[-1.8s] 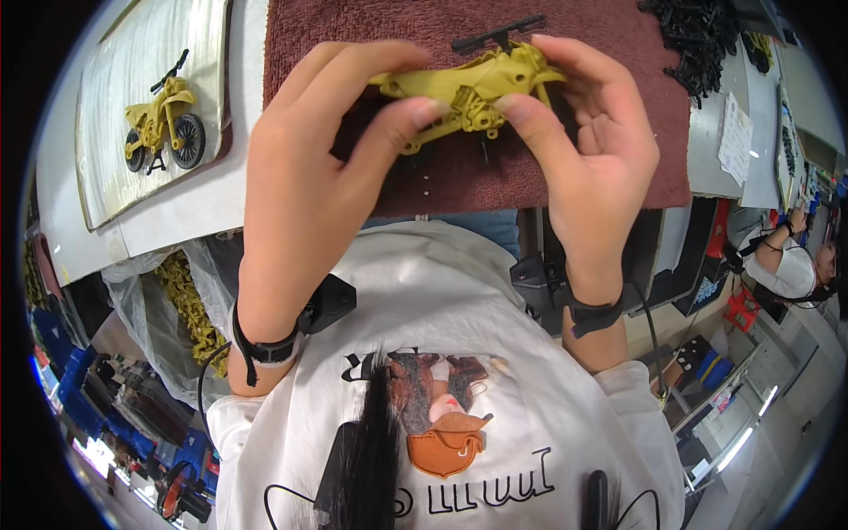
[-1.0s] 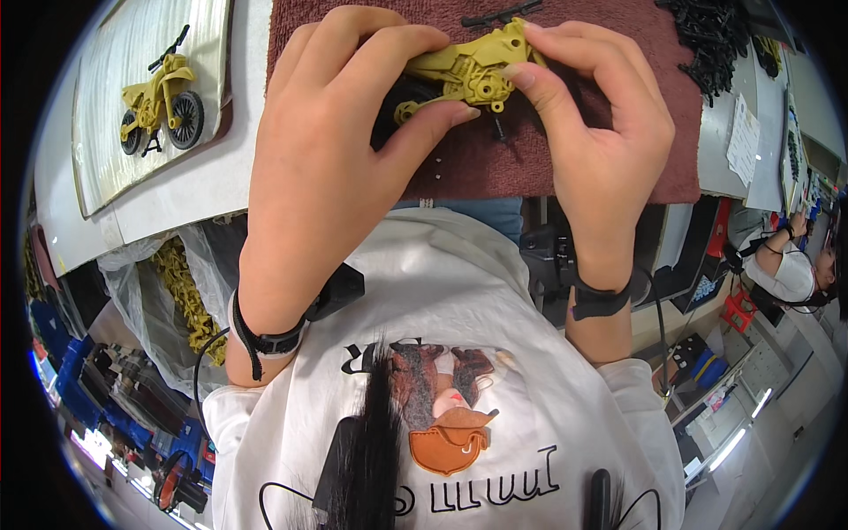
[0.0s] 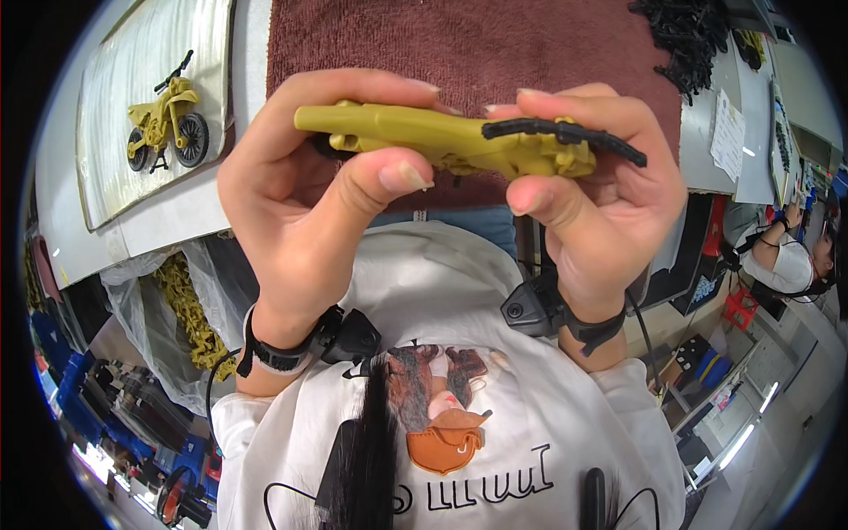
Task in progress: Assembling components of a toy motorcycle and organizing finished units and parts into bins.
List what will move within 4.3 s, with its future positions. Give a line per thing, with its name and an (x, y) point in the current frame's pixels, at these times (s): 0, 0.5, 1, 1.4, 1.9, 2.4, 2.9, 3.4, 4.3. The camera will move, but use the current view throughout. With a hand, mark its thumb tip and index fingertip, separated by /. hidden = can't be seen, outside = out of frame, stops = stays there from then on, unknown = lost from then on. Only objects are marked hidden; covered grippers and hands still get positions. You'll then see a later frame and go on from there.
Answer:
assembled yellow toy motorcycle: (450, 140) (472, 92) (100, 55) (174, 35) stops
yellow motorcycle frame half: hidden hidden hidden hidden hidden hidden (691, 42) (495, 152) (333, 34)
yellow motorcycle frame half: hidden hidden hidden hidden hidden hidden (745, 77) (555, 161) (524, 63)
left hand: (419, 165)/(397, 86) (411, 183)/(408, 71) unknown
right hand: (492, 193)/(528, 98) (527, 122)/(524, 68) (481, 140)/(494, 71) (508, 140)/(513, 117) (503, 152)/(505, 132) (592, 135)/(595, 118) (772, 191)/(767, 77) (497, 281)/(557, 217) (590, 91)/(576, 74)

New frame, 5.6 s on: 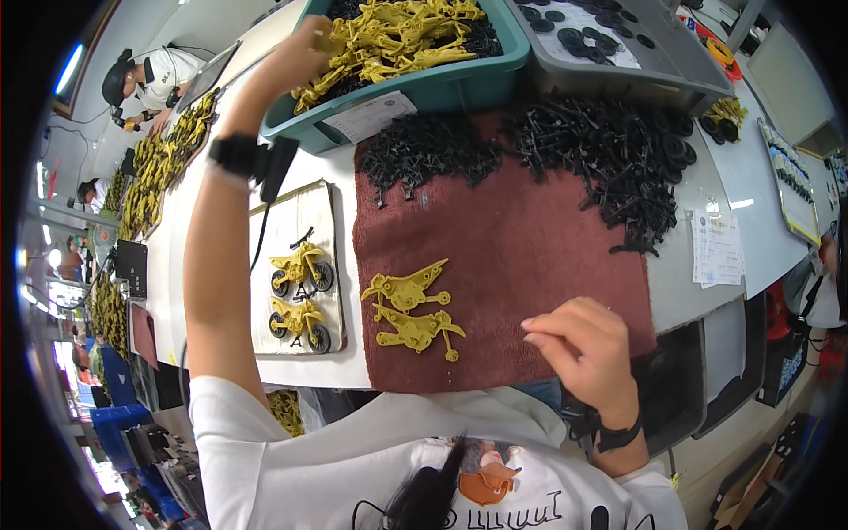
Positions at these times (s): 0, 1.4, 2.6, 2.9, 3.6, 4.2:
yellow motorcycle frame half: (337, 45) (517, 279) (491, 288) stops
yellow motorcycle frame half: (341, 52) (376, 362) (489, 332) stops
yellow motorcycle frame half: hidden hidden hidden hidden (311, 46) (518, 346)
yellow motorcycle frame half: hidden hidden hidden hidden (315, 53) (513, 352)
left hand: (333, 54)/(330, 37) (327, 381)/(355, 356) (379, 256)/(384, 207) (357, 38)/(353, 15) (310, 51)/(304, 54) (500, 396)/(513, 322)
right hand: (531, 336)/(535, 328) (549, 289)/(559, 285) (505, 335)/(525, 294) (540, 326)/(553, 293) (581, 320)/(588, 314) (510, 412)/(549, 343)

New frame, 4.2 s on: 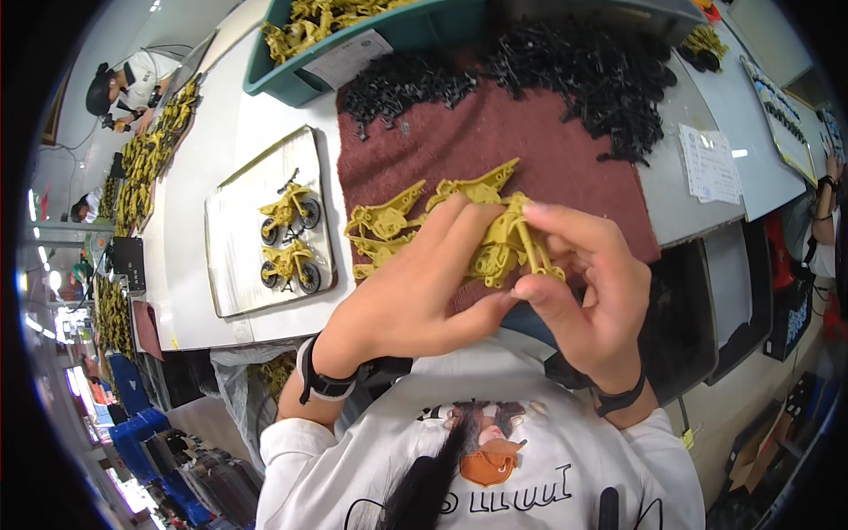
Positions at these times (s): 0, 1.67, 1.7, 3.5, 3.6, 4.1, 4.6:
yellow motorcycle frame half: (504, 238) (640, 214) (645, 206) (555, 177) stops
yellow motorcycle frame half: (501, 252) (572, 188) (558, 225) stops
yellow motorcycle frame half: hidden hidden hidden (285, 33) (292, 25) (458, 171) (522, 324)
yellow motorcycle frame half: hidden hidden hidden (291, 35) (298, 27) (463, 182) (512, 324)
left hand: (492, 300)/(497, 217) (549, 195)/(557, 166) (556, 199)/(564, 170) (331, 41)/(304, 45) (324, 40)/(305, 48) (403, 168)/(426, 113) (511, 345)/(538, 287)
right hand: (502, 304)/(532, 214) (664, 213)/(663, 192) (676, 206)/(675, 184) (604, 242)/(615, 226) (607, 241)/(617, 228) (571, 261)/(601, 196) (533, 344)/(527, 328)

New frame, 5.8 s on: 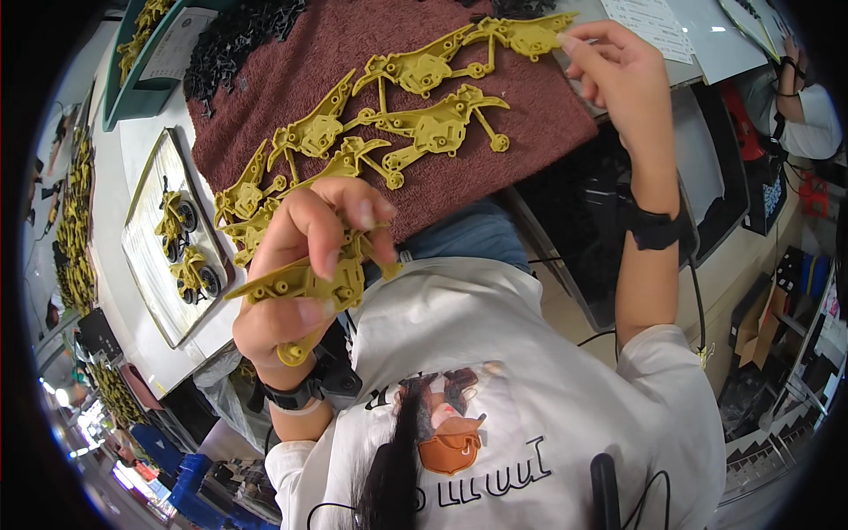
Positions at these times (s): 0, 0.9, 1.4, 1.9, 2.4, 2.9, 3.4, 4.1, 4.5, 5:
yellow motorcycle frame half: (322, 284) (541, 93) stops
bunch of black toy wheels: hidden hidden hidden hidden outside outside (354, 178) (348, 189) (379, 226) (383, 228)
left hand: (306, 325)/(319, 261) (450, 129)/(439, 63) (263, 26)/(263, 8) outside outside outside (366, 208)/(358, 147) (370, 208)/(342, 166) (413, 228)/(404, 200) (417, 230)/(409, 203)
right hand: (572, 45)/(574, 34) (569, 84)/(580, 65) (634, 12)/outside outside outside outside outside outside outside outside

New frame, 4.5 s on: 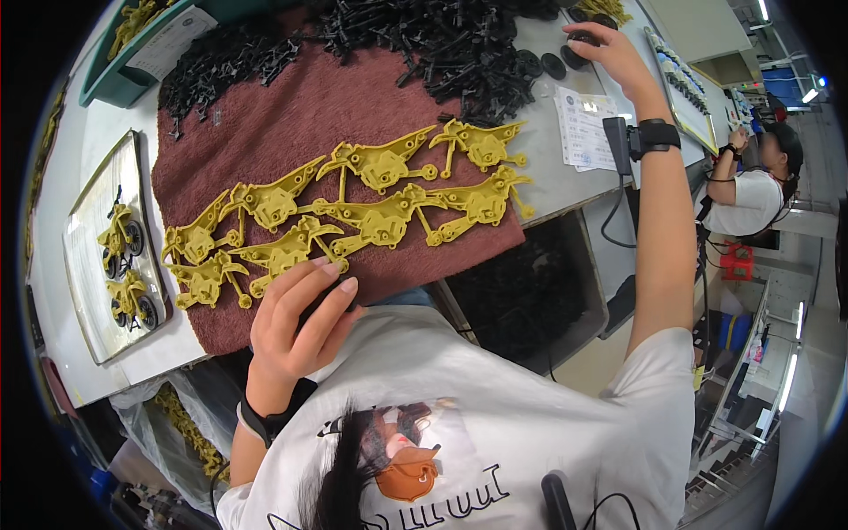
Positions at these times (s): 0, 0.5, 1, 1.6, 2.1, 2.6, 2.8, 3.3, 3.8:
bunch of black toy wheels: (322, 299) (325, 301) (326, 303) (325, 306) (307, 314) (363, 262) (329, 236) (293, 255) (341, 291)
bunch of black toy wheels: (583, 44) (594, 49) (577, 48) (552, 50) (578, 46) (367, 273) (329, 236) (293, 255) (341, 291)
black spoked toy wheel: hidden hidden hidden hidden hidden hidden hidden (589, 49) (377, 268)
left hand: (351, 304)/(350, 283) (353, 306)/(354, 285) (355, 304)/(356, 285) (354, 302)/(356, 283) (333, 309)/(327, 264) (297, 174)/(380, 148) (296, 196)/(336, 151) (246, 231)/(276, 222) (346, 263)/(379, 204)
right hand: (570, 46)/(565, 30) (582, 56)/(571, 32) (573, 69)/(563, 44) (545, 68)/(525, 35) (561, 66)/(548, 31) (413, 298)/(363, 231) (581, 23)/outside (577, 32)/(583, 22) (426, 302)/(402, 231)

